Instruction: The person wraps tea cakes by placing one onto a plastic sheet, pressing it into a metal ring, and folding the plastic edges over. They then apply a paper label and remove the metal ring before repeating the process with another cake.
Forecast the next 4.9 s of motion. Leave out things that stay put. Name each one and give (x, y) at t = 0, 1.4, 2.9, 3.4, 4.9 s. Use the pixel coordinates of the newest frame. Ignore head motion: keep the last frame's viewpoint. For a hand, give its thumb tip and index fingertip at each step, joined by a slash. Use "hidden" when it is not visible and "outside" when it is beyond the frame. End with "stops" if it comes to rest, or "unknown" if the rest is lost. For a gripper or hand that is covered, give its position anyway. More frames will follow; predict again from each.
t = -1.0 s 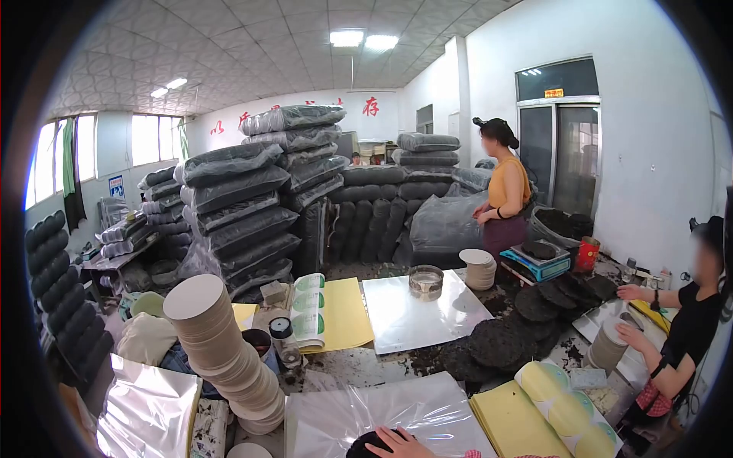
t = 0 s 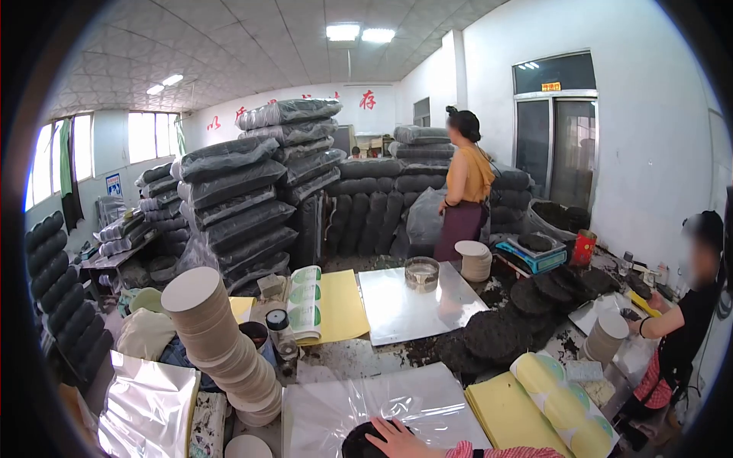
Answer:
clear plastic sheet: (378, 418) (373, 430) hidden hidden (378, 448)

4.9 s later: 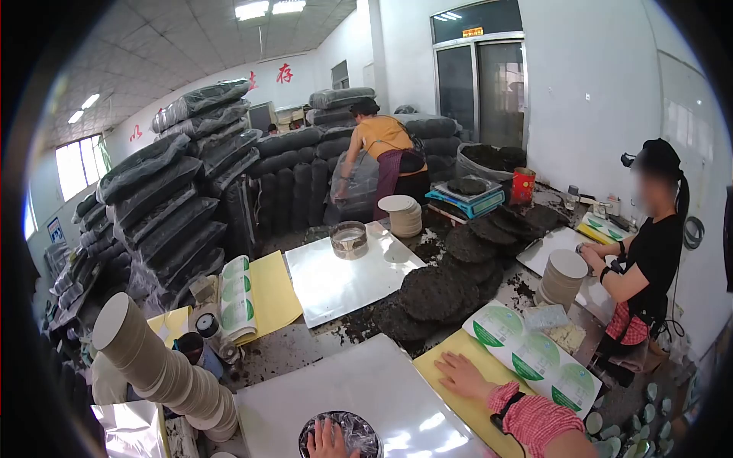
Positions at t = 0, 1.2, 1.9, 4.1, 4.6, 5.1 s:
round green and white label: (572, 388) hidden (326, 440) hidden hidden hidden
right hand: (445, 382)/(442, 364) (548, 374)/(552, 353) (329, 443)/(324, 411) unknown

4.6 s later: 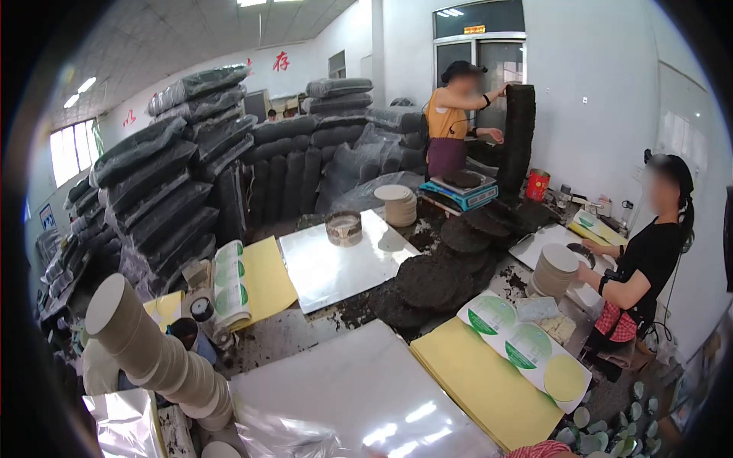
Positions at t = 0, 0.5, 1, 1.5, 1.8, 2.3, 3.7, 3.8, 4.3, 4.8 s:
dark round tea cake: (433, 281) (433, 281) (432, 280) (366, 324) (350, 343) (325, 427) (328, 427) (325, 427) (333, 431) (331, 434)
round cardboard disc: (220, 451) (220, 451) outside (332, 425) (333, 429) hidden hidden hidden hidden hidden

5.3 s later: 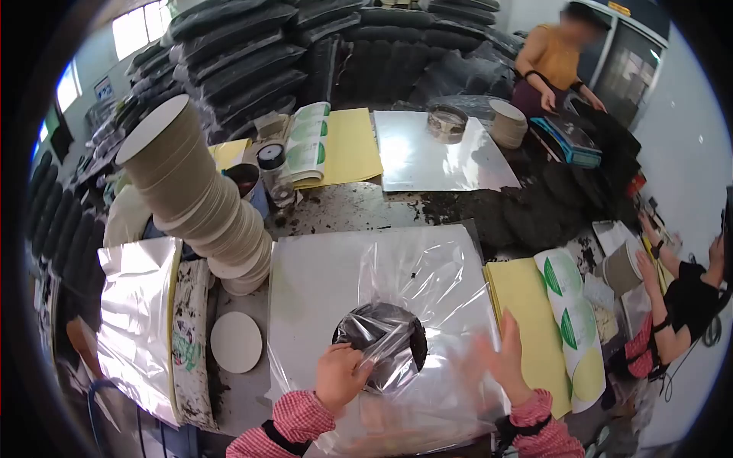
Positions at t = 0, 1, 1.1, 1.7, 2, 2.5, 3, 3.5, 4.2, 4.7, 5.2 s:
dark round tea cake: (380, 347) (388, 344) (386, 344) (381, 344) (389, 345) (395, 345) (394, 346) (379, 345) (381, 344) outside hidden
metal ring: (380, 349) (380, 349) (380, 349) (380, 349) (380, 349) (380, 349) (380, 349) (380, 349) (380, 349) (412, 407) (390, 405)
clear plastic sheet: (395, 338) (396, 320) (385, 338) (380, 345) (385, 345) (390, 345) (389, 346) (378, 345) (381, 345) outside hidden
round green and white label: (577, 325) (577, 325) (577, 325) (577, 325) (577, 325) (580, 322) (576, 322) (432, 340) (380, 341) outside hidden
left hand: (373, 370)/(364, 359) (394, 346)/(381, 324) (392, 346)/(374, 322) (394, 356)/(391, 318) (407, 365)/(395, 321) (414, 364)/(397, 317) (411, 364)/(398, 323) (406, 363)/(394, 324) (345, 348)/(339, 328) (430, 415)/(424, 397) (309, 435)/(305, 430)
right hand: (473, 340)/(493, 312) (443, 283)/(430, 271) (406, 330)/(388, 311) (393, 345)/(390, 339) (447, 329)/(448, 326) (567, 333)/(569, 331) (568, 330)/(575, 329) (440, 376)/(457, 329) (359, 375)/(349, 337) (326, 428)/(313, 394) (426, 431)/(425, 385)

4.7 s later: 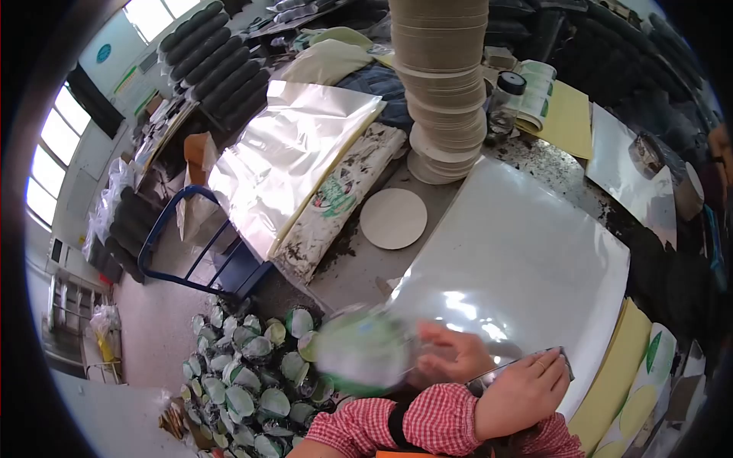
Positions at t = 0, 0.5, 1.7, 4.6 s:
metal ring: (521, 373) (495, 361) (503, 347) (522, 288)
clear plastic sheet: (515, 269) (515, 269) (531, 283) (545, 276)
left hand: (550, 386)/(563, 366) (411, 343)/(411, 335) (390, 329)/(394, 321) unknown
right hand: (438, 345)/(452, 306) (510, 404)/(542, 361) (495, 389)/(521, 381) unknown

